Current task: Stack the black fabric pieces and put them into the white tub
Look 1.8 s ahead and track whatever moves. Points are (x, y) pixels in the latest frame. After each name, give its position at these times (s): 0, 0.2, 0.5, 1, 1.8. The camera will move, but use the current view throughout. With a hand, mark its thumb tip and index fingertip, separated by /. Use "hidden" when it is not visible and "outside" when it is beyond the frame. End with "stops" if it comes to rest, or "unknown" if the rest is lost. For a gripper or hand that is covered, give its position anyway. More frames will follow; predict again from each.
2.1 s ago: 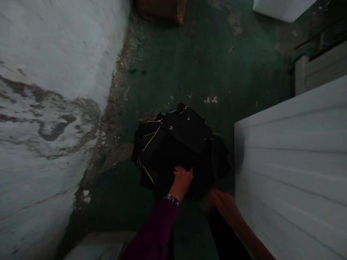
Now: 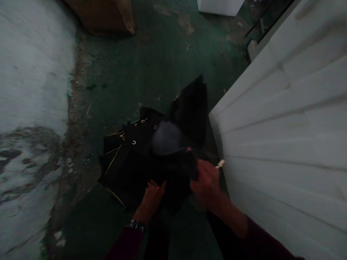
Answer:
black fabric piece: (184, 126) (138, 156) (138, 160) (152, 153) (152, 153)
right hand: (191, 172)/(187, 157) (156, 185)/(148, 167) (151, 196)/(142, 171) (121, 176)/(119, 162) (134, 172)/(128, 162)

